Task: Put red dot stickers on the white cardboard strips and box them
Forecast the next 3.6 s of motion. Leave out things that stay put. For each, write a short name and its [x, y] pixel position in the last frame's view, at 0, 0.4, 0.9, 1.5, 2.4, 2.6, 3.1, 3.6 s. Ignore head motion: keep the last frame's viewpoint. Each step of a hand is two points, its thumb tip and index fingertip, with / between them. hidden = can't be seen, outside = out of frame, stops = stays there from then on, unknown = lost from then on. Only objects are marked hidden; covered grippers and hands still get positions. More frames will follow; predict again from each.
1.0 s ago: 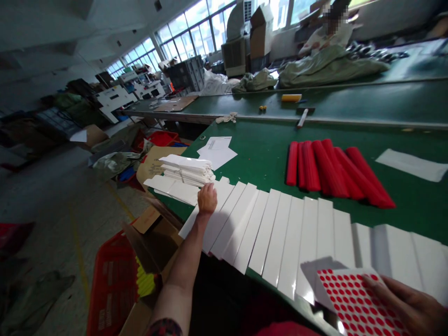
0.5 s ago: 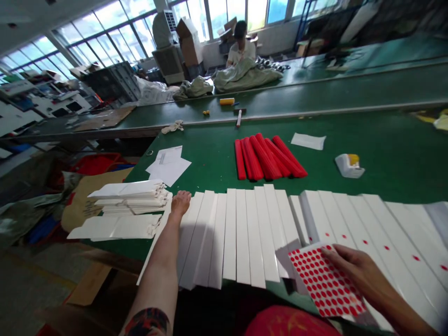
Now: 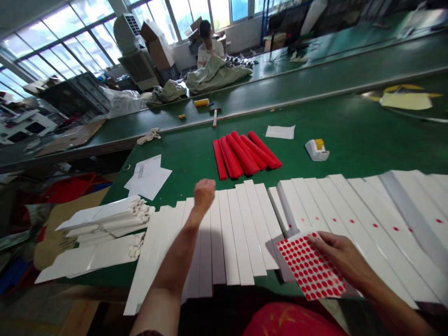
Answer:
sheet of red dot stickers: [311, 266] [321, 283] [330, 289] [312, 277] [301, 288] [300, 287] [327, 303] [341, 309]
left hand: [211, 184]/[212, 185] [259, 189]/[255, 182] [250, 189]/[243, 185] [290, 259]/[277, 233] [275, 259]/[274, 256] [273, 259]/[273, 258] [275, 226]/[275, 228] [273, 222]/[273, 221]
right hand: [309, 237]/[311, 250] [317, 250]/[322, 265] [324, 255]/[330, 269] [316, 248]/[316, 258] [297, 268]/[295, 267] [295, 271]/[295, 268] [323, 280]/[322, 282] [338, 286]/[337, 288]

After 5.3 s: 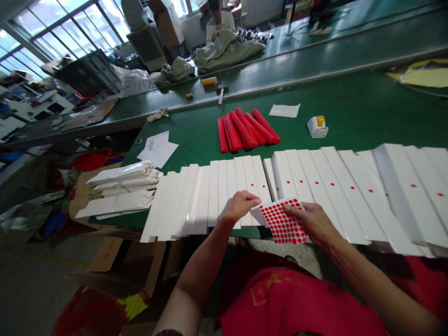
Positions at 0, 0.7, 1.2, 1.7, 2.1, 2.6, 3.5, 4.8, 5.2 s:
sheet of red dot stickers: [283, 221] [277, 222] [279, 222] [271, 218] [264, 217] [263, 216] [263, 210] [257, 225] [256, 224]
right hand: [282, 208]/[284, 211] [274, 212]/[279, 214] [276, 212]/[282, 214] [271, 210]/[269, 207] [272, 206]/[268, 198] [270, 203]/[269, 204] [271, 196]/[275, 206] [257, 206]/[268, 215] [255, 206]/[268, 215]

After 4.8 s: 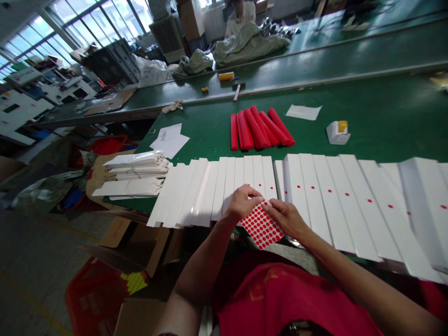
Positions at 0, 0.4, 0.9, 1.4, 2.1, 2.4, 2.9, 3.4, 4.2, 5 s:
sheet of red dot stickers: [262, 225] [261, 224] [260, 223] [263, 225] [261, 221] [257, 221] [251, 224] [251, 222] [245, 219] [244, 216]
left hand: [262, 199]/[263, 200] [253, 192]/[254, 194] [259, 199]/[260, 201] [238, 183]/[238, 185] [248, 190]/[248, 193] [255, 200]/[255, 200] [225, 184]/[226, 185] [227, 184]/[224, 181] [230, 190]/[230, 191] [213, 185]/[210, 185]
right hand: [264, 206]/[274, 217] [262, 206]/[274, 217] [262, 205]/[274, 216] [264, 206]/[277, 217] [263, 203]/[275, 214] [257, 203]/[270, 214] [252, 205]/[265, 215] [251, 203]/[262, 214] [246, 201]/[257, 211] [243, 200]/[255, 209]

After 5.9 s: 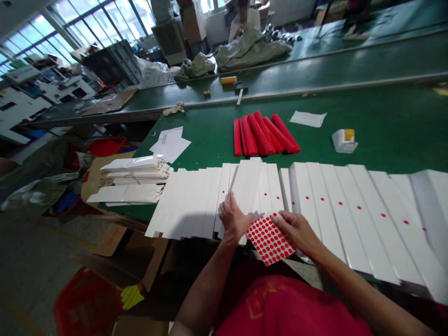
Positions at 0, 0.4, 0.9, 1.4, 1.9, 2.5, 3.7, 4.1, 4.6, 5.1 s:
sheet of red dot stickers: [270, 239] [302, 237] [291, 224] [284, 225] [304, 231] [303, 225] [290, 219] [274, 214] [255, 208] [243, 208]
small bunch of white cardboard strips: [244, 196] [269, 198] [270, 192] stops
left hand: [249, 214]/[230, 193] [271, 204]/[257, 193] [280, 212]/[276, 201] [271, 206]/[271, 208] [278, 185]/[280, 187] [275, 187]/[271, 184] [264, 187]/[257, 181] [259, 202]/[260, 203] [217, 194]/[217, 195] [210, 197]/[211, 198]
right hand: [272, 216]/[280, 228] [308, 216]/[309, 227] [296, 206]/[295, 215] [284, 207]/[288, 217] [308, 212]/[311, 223] [308, 206]/[309, 217] [294, 201]/[297, 212] [276, 197]/[281, 207] [254, 192]/[260, 202] unknown

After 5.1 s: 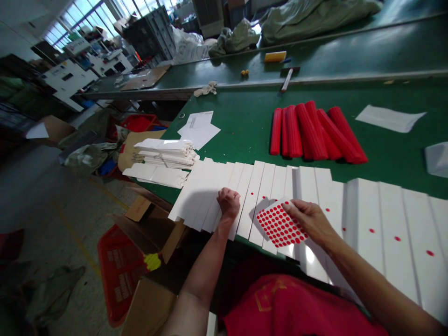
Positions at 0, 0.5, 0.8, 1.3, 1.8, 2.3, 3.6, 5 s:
sheet of red dot stickers: [282, 224] [268, 219] [261, 218] [256, 215] [252, 212] [247, 211] [238, 210] [231, 206]
left hand: [237, 197]/[237, 198] [248, 204]/[251, 204] [245, 207]/[246, 208] [227, 194]/[228, 195] [229, 196]/[229, 199] [227, 201]/[228, 202] [224, 208]/[225, 208] [218, 207]/[216, 199]

